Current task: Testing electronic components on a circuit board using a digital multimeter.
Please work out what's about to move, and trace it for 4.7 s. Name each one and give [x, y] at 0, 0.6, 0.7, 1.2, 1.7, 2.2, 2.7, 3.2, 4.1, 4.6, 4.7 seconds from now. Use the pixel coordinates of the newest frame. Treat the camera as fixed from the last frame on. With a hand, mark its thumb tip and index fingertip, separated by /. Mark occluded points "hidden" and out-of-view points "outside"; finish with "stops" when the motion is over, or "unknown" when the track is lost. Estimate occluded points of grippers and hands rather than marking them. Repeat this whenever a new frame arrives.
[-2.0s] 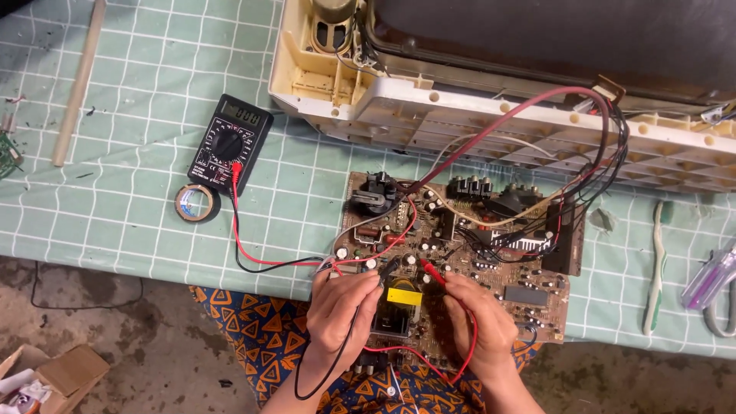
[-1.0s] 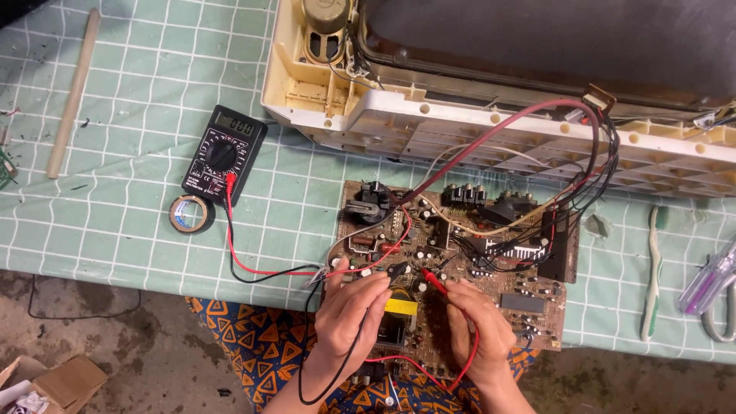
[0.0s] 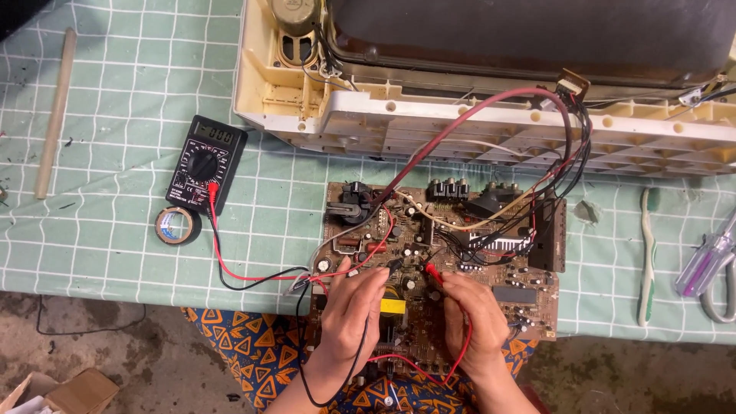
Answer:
black multimeter probe: [392, 268] [405, 270] [406, 268] [401, 277] [404, 275] [401, 281] [400, 279] [399, 278] [400, 276] [384, 291] [371, 296]
left hand: [383, 289]/[383, 273] [400, 289]/[398, 276] [400, 288]/[398, 275] [390, 294]/[392, 278] [392, 294]/[393, 277] [387, 297]/[387, 280] [386, 297]/[386, 281] [386, 296]/[387, 279] [388, 294]/[389, 277] [371, 314]/[370, 294] [358, 320]/[356, 301]

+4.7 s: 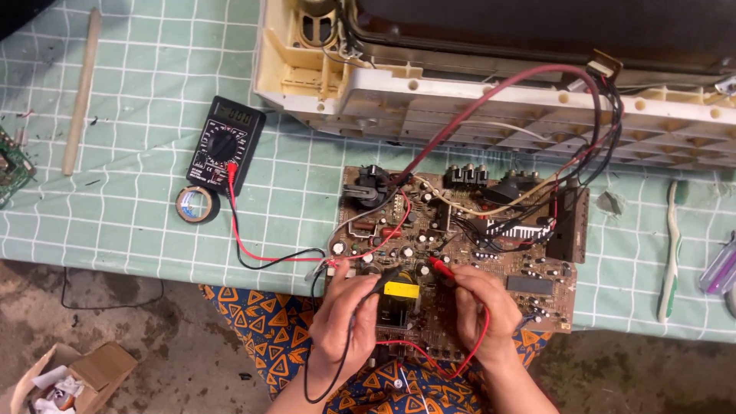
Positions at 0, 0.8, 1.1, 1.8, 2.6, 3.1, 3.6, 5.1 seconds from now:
red multimeter probe: [443, 269] [408, 278] [393, 276] [386, 267] [393, 264] [395, 260] stops
black multimeter probe: [385, 278] [323, 273] [321, 274] [327, 269] [336, 267] [340, 264] [336, 263] [333, 266]
left hand: [372, 301]/[370, 282] [316, 294]/[310, 278] [312, 298]/[307, 283] [327, 286]/[324, 271] [332, 282]/[329, 267] [334, 280]/[331, 264] [335, 275]/[332, 259] [324, 288]/[321, 271]
right hand: [459, 289]/[458, 280] [428, 308]/[429, 295] [407, 305]/[408, 291] [400, 289]/[400, 279] [407, 286]/[408, 279] [408, 279]/[410, 273] stops

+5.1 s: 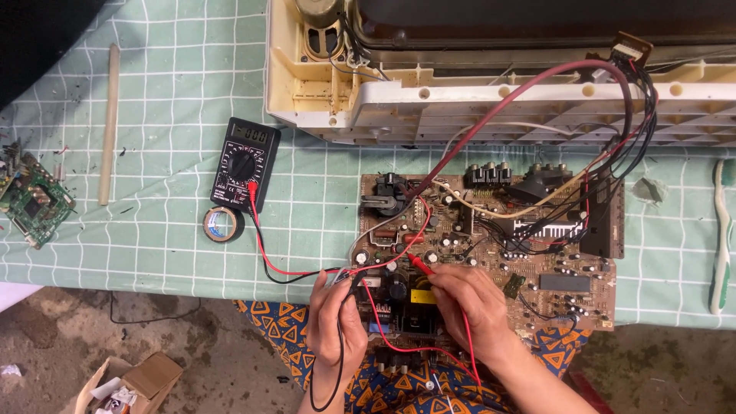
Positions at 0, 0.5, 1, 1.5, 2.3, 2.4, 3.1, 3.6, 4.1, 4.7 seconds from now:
red multimeter probe: [422, 267] [387, 285] [371, 287] [370, 286] [368, 284] [368, 284] [372, 282] [377, 285] [391, 294] [460, 322]
black multimeter probe: [357, 279] [351, 285] [342, 283] [344, 283] [346, 284] [345, 284] [349, 283] [356, 284] [341, 306] [355, 328]
left hand: [349, 302]/[345, 286] [343, 308]/[340, 290] [339, 306]/[338, 293] [340, 305]/[339, 290] [345, 302]/[340, 290] [343, 302]/[339, 289] [349, 303]/[346, 291] [356, 303]/[354, 290] [339, 326]/[333, 308] [351, 341]/[347, 324]
right hand: [432, 286]/[433, 279] [396, 317]/[395, 305] [379, 313]/[380, 303] [378, 307]/[379, 298] [376, 301]/[375, 294] [375, 300]/[376, 295] [378, 298]/[381, 293] [382, 303]/[384, 294] [411, 316]/[411, 308] [508, 352]/[508, 343]

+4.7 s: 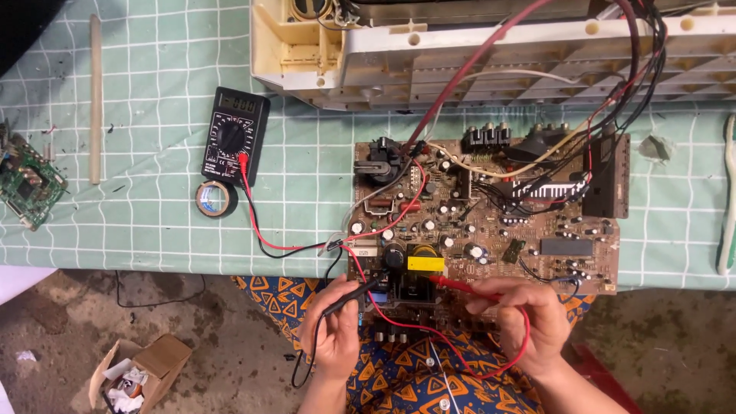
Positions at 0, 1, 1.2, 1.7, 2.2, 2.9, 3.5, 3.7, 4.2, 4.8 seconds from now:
red multimeter probe: [458, 286] [521, 282] [515, 282] [496, 277] [489, 276] [492, 276] [492, 278] [501, 281] [540, 294] [541, 294]
black multimeter probe: [352, 296] [467, 291] [467, 288] [459, 283] [460, 283] [463, 285] [464, 285] [463, 284] [492, 301] [498, 303]
left hand: [348, 308]/[343, 292] [464, 313]/[464, 308] [463, 307]/[464, 303] [456, 305]/[459, 300] [457, 305]/[462, 303] [459, 307]/[463, 304] [460, 307]/[465, 305] [460, 306]/[464, 303] [486, 327]/[485, 318] [492, 324]/[491, 317]
right hand: [507, 314]/[507, 305] [540, 309]/[540, 303] [530, 310]/[534, 302] [510, 305]/[516, 296] [501, 305]/[502, 294] [504, 305]/[504, 295] [507, 308]/[503, 296] [517, 305]/[517, 297] [559, 308]/[562, 298] [552, 302]/[561, 292]

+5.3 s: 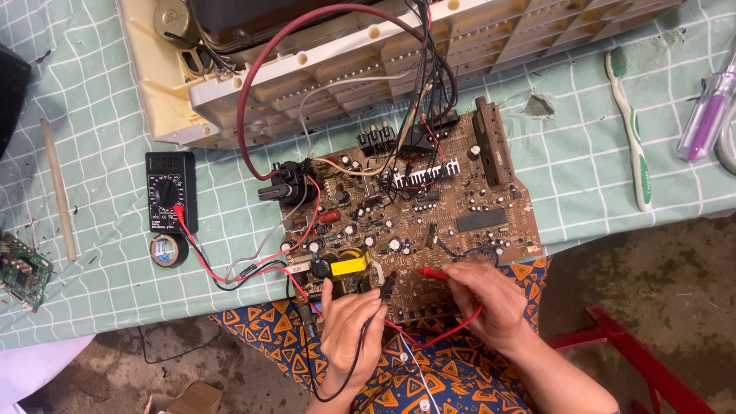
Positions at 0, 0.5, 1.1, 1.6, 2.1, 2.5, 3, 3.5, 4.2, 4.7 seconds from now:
red multimeter probe: [436, 274] [417, 273] [415, 272] [414, 271] [415, 271] [418, 271] [410, 271] [406, 274] [391, 297] [378, 305]
black multimeter probe: [388, 287] [385, 286] [384, 286] [385, 286] [385, 286] [379, 284] [376, 286] [372, 290] [358, 315] [340, 320]
left hand: [386, 309]/[378, 303] [384, 307]/[377, 302] [384, 308]/[377, 302] [384, 308]/[380, 303] [383, 307]/[378, 302] [378, 309]/[372, 303] [376, 306]/[370, 300] [372, 311]/[366, 306] [362, 338]/[358, 330] [341, 339]/[336, 332]
right hand: [449, 280]/[450, 272] [430, 286]/[432, 279] [428, 284]/[428, 276] [428, 282]/[428, 276] [427, 282]/[428, 274] [431, 280]/[433, 270] [423, 282]/[425, 275] [420, 287]/[423, 280] [407, 314]/[408, 305] [396, 324]/[395, 314]

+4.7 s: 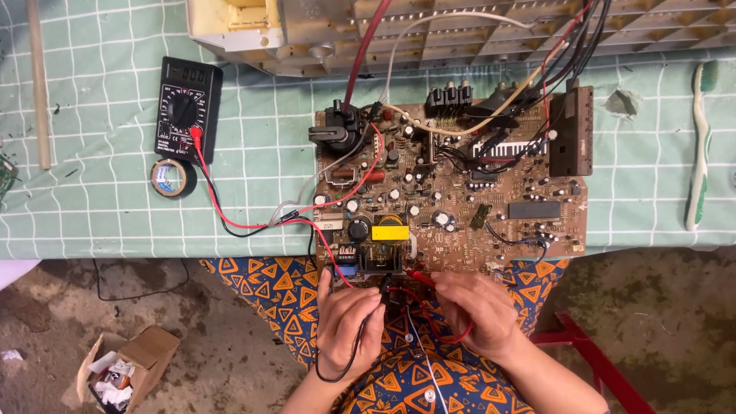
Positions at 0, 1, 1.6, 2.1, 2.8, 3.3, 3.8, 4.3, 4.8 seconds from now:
red multimeter probe: [422, 278] [414, 276] [414, 278] [415, 277] [418, 288] [408, 292] [393, 297] [383, 299] [384, 299]
black multimeter probe: [383, 287] [377, 288] [377, 289] [379, 289] [358, 301] [355, 307] stops
left hand: [381, 307]/[378, 300] [374, 306]/[370, 298] [375, 306]/[370, 298] [375, 305]/[372, 296] [353, 315]/[350, 305] [353, 315]/[350, 305] [351, 313]/[348, 303] [353, 313]/[348, 305] [352, 316]/[346, 309]
right hand: [438, 300]/[442, 290] [427, 295]/[430, 288] [426, 296]/[430, 287] [426, 293]/[432, 287] [430, 307]/[435, 300] [420, 303]/[422, 295] [408, 316]/[409, 308] [395, 329]/[393, 315] [398, 319]/[397, 308]

